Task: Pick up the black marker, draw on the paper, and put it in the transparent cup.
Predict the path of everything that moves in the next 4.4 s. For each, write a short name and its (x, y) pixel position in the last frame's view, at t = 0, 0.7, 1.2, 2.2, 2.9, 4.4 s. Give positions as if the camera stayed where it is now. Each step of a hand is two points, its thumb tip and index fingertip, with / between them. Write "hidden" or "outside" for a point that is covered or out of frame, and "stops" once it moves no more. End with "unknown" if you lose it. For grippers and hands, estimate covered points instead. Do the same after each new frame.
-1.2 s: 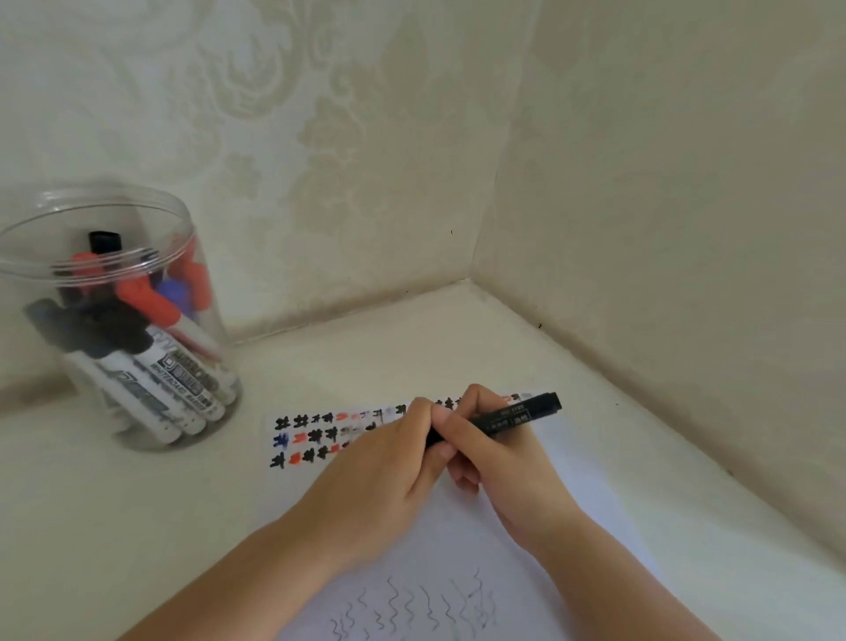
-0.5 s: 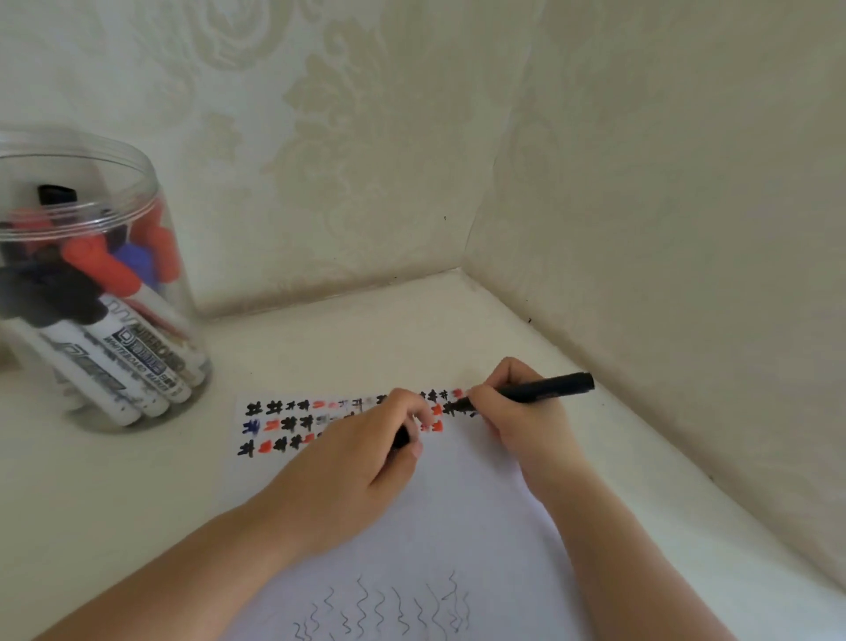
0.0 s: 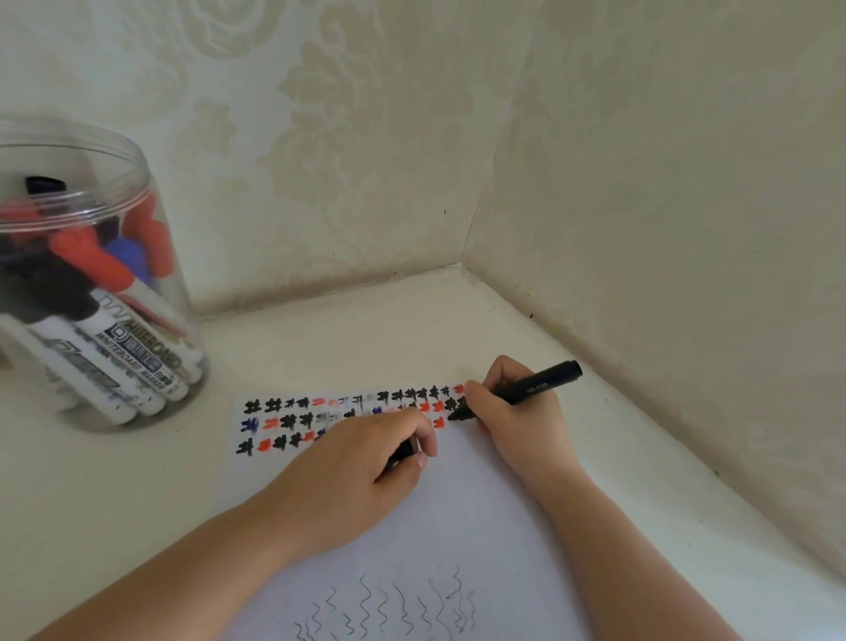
black marker: (520, 390) (519, 394) (561, 391) (496, 419) (522, 428) outside
black marker cap: (400, 452) (399, 449) (399, 429) (418, 445) (442, 458) hidden
left hand: (426, 448)/(438, 455) (428, 450)/(439, 456) (412, 435)/(440, 406) (437, 466)/(425, 454) (472, 481)/(437, 479) outside
right hand: (468, 389)/(491, 405) (469, 392)/(496, 409) (499, 362)/(524, 387) (468, 390)/(449, 429) (477, 405)/(483, 441) (215, 213)/(206, 230)

